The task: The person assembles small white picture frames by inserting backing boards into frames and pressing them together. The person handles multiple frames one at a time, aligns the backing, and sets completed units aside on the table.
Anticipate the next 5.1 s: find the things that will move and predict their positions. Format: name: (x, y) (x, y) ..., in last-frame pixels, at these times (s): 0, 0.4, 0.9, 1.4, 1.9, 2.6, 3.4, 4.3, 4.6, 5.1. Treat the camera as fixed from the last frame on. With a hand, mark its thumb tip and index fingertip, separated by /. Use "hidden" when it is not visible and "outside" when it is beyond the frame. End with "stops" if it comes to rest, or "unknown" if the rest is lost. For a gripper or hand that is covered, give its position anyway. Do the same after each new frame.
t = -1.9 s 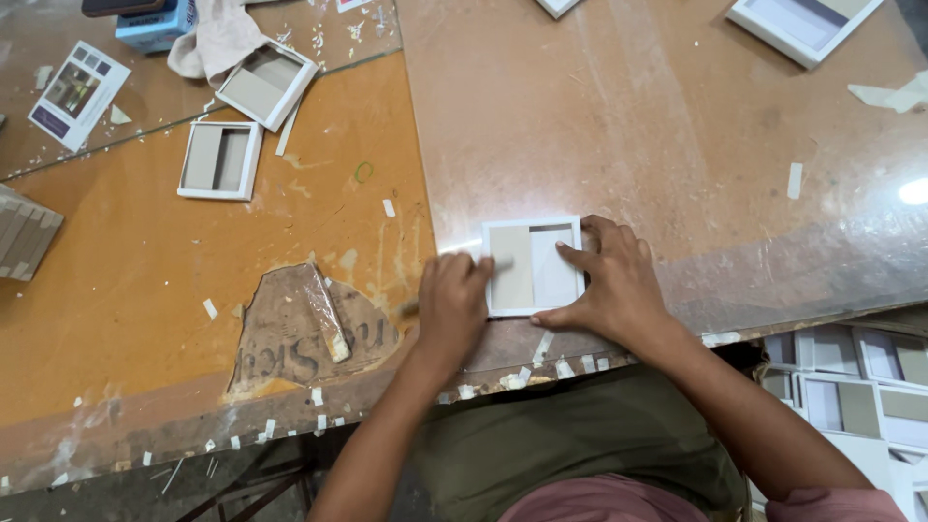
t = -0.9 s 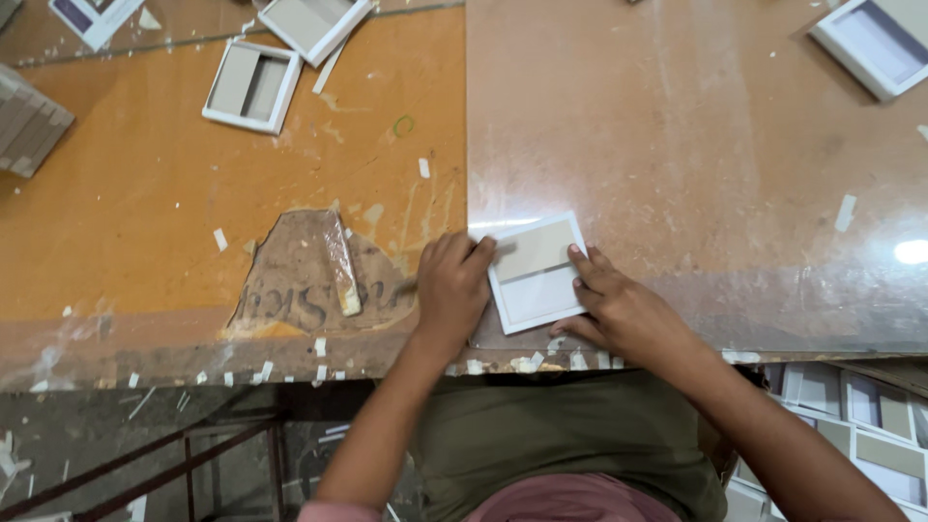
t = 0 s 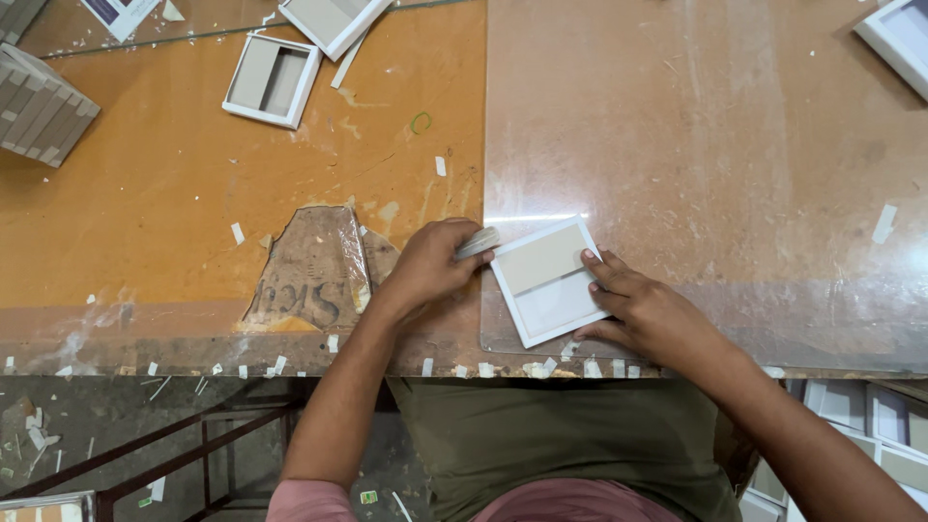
white square frame with grey insert: (552, 281) (553, 279) (552, 281) (555, 273) (561, 295) (568, 300) (579, 303) (594, 307) (573, 299) (572, 302)
flat smoothing stick: (444, 258) (464, 267) (448, 287) (468, 363) (454, 306) (469, 389) (529, 341) (552, 342) (510, 292) (546, 378)
left hand: (489, 258)/(482, 250) (494, 252)/(488, 239) (482, 269)/(484, 254) (494, 354)/(499, 334) (479, 288)/(475, 265) (507, 384)/(515, 361) (559, 327)/(583, 286) (580, 337)/(608, 302) (535, 284)/(560, 244) (587, 372)/(604, 336)
right hand: (584, 339)/(595, 294) (585, 340)/(600, 301) (586, 336)/(597, 294) (555, 330)/(592, 296) (549, 364)/(536, 331) (546, 367)/(567, 343) (598, 357)/(578, 325) (607, 363)/(601, 326) (596, 373)/(585, 354) (622, 368)/(577, 315)

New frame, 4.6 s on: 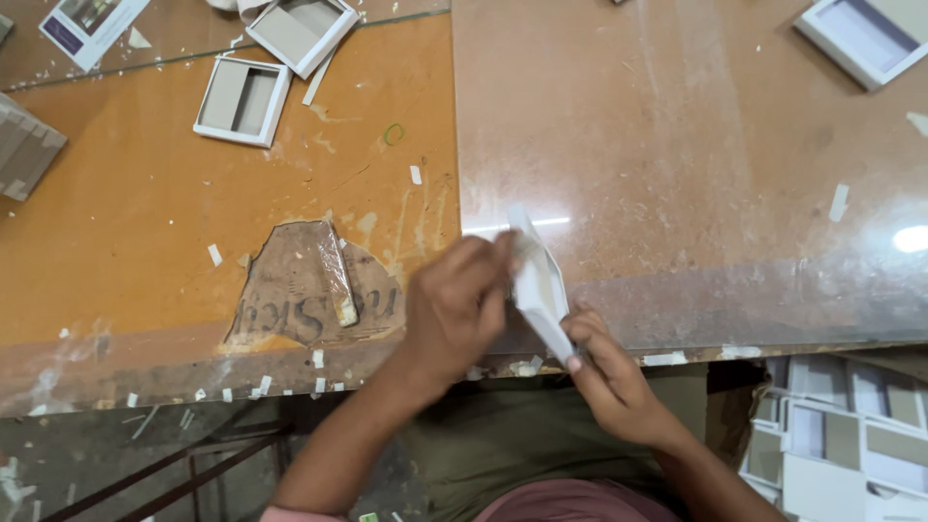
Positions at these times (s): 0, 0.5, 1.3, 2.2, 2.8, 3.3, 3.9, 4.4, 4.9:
white square frame with grey insert: (541, 287) (539, 290) (552, 310) (548, 303) (605, 258) (598, 247) (599, 254) (594, 253) outside
flat smoothing stick: (470, 281) (511, 365) (521, 374) (447, 231) (551, 204) (541, 299) (598, 246) (546, 287) (486, 282)
left hand: (495, 272)/(515, 230) (551, 355)/(565, 319) (560, 356)/(576, 332) (483, 221)/(485, 183) (574, 206)/(601, 182) (557, 324)/(584, 285) (637, 246)/(641, 233) (570, 318)/(591, 310) (510, 297)/(533, 282)
right hand: (567, 359)/(556, 341) (588, 351)/(547, 303) (563, 396)/(554, 288) (606, 315)/(564, 308) (591, 326)/(667, 207) (586, 306)/(672, 211) (583, 321)/(694, 207) (595, 323)/(637, 226) (896, 467)/outside

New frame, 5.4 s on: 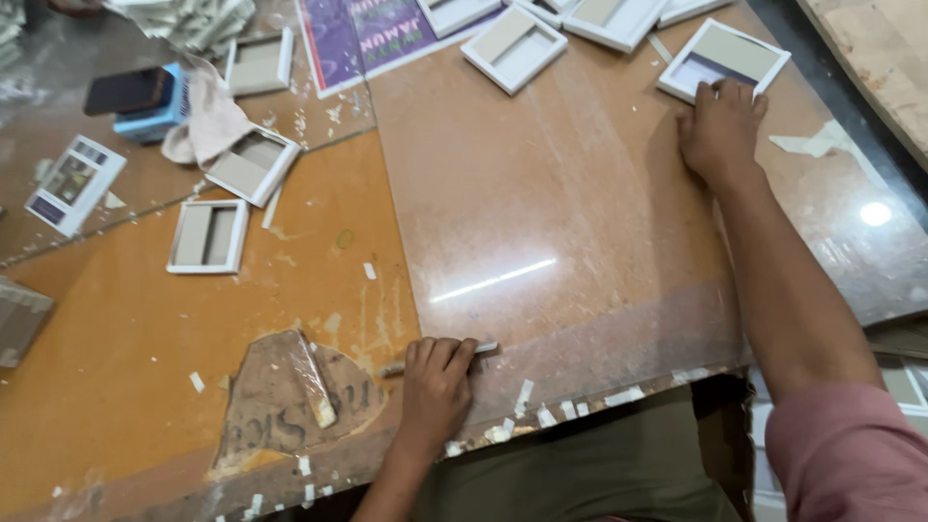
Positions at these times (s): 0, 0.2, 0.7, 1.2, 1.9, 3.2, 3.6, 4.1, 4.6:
white square frame with grey insert: (722, 67) (638, 198) (535, 333) (529, 339) (518, 352) (565, 335) (557, 339) (528, 358) (535, 331)
flat smoothing stick: (439, 358) (438, 355) (455, 333) (467, 435) (456, 383) (481, 309) (480, 403) (455, 355) (462, 441)
left hand: (462, 364)/(475, 341) (461, 359)/(468, 336) (479, 320)/(482, 287) (486, 412)/(498, 382) (483, 364)/(486, 337) (514, 304)/(524, 282) (506, 403)/(528, 383) (477, 345)/(486, 321) (489, 432)/(501, 410)
right hand: (675, 106)/(694, 89) (599, 246)/(614, 208) (538, 380)/(543, 329) (528, 409)/(513, 303) (538, 413)/(538, 347) (549, 386)/(578, 296) (544, 408)/(567, 298) (561, 402)/(537, 331) (542, 372)/(546, 311)

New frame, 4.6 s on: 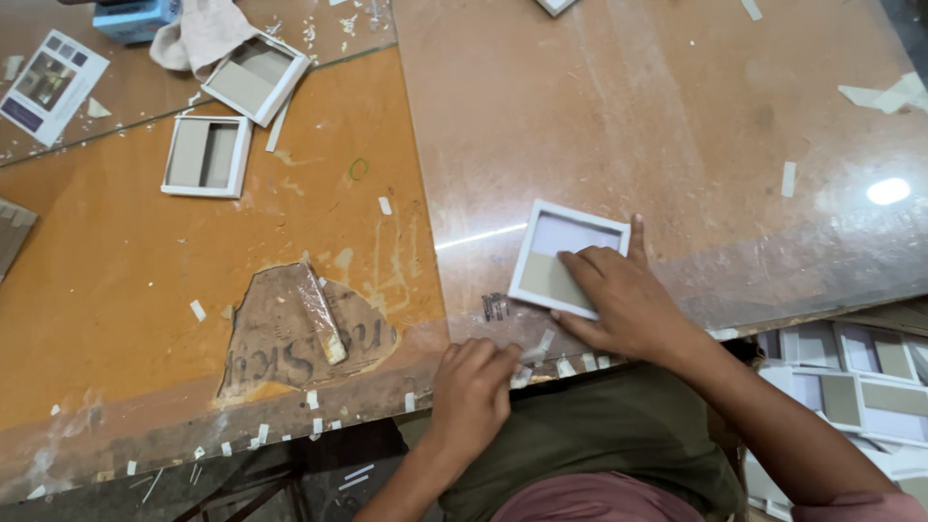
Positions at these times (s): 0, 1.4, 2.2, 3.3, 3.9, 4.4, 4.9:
white square frame with grey insert: (570, 261) (543, 295) (549, 296) (519, 287) (528, 301) (530, 294) (536, 296)
flat smoothing stick: (476, 377) (487, 316) (496, 334) (508, 368) (471, 320) (482, 346) (487, 330)
left hand: (503, 370)/(517, 348) (506, 315)/(527, 279) (523, 321)/(548, 269) (538, 360)/(564, 306) (508, 312)/(526, 262) (522, 327)/(525, 285) (532, 309)/(551, 263)
right hand: (559, 315)/(567, 254) (563, 303)/(539, 260) (562, 361)/(547, 285) (548, 342)/(535, 328) (558, 341)/(539, 306) (537, 367)/(528, 319) (570, 343)/(541, 308)

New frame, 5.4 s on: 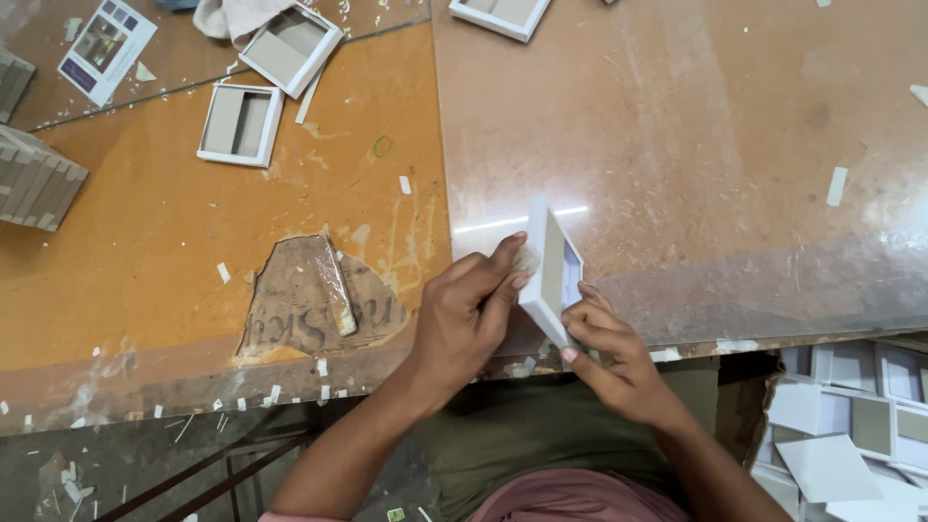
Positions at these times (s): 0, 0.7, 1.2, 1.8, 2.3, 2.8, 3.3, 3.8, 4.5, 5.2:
white square frame with grey insert: (551, 274) (553, 296) (579, 310) (550, 294) (544, 278) (525, 266) (527, 257) (532, 273) (524, 271) (530, 248)
flat smoothing stick: (473, 297) (468, 276) (496, 317) (507, 245) (531, 332) (495, 222) (488, 313) (453, 290) (508, 370) (448, 277)
left hand: (514, 286)/(514, 247) (513, 253)/(523, 212) (539, 299)/(549, 261) (534, 237)/(549, 213) (570, 361)/(583, 353) (523, 227)/(545, 218) (512, 308)/(536, 281) (470, 265)/(476, 234) (539, 355)/(538, 312) (470, 256)/(474, 225)
right hand: (565, 356)/(553, 327) (562, 351)/(563, 298) (637, 326)/(591, 322) (535, 353)/(618, 273) (557, 330)/(624, 278) (543, 331)/(576, 221) (541, 310)/(583, 216) (529, 351)/(562, 267) (542, 340)/(557, 276) (530, 319)/(561, 271)

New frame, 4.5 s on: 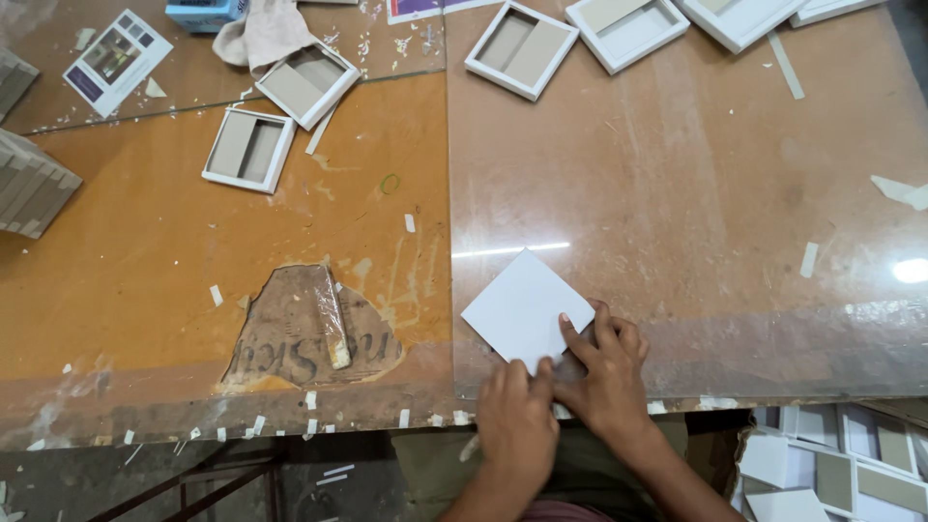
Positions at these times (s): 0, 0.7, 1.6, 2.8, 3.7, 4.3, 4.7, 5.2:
white square frame with grey insert: (528, 312) (537, 291) (536, 292) (519, 311) (504, 299) (505, 293) (519, 297) (516, 291)
flat smoothing stick: (508, 410) (455, 311) (455, 317) (472, 328) (497, 336) (450, 310) (449, 316) (485, 372)
left hand: (539, 398)/(542, 354) (478, 292)/(486, 262) (480, 302)/(486, 276) (505, 327)/(522, 307) (528, 351)/(543, 337) (471, 293)/(474, 278) (469, 302)/(474, 279) (508, 370)/(510, 346)
right hand: (541, 382)/(561, 320) (531, 361)/(565, 316) (544, 348)/(563, 317) (560, 343)/(565, 318) (565, 328)/(576, 301) (511, 367)/(540, 276) (522, 355)/(555, 278) (520, 351)/(558, 277)

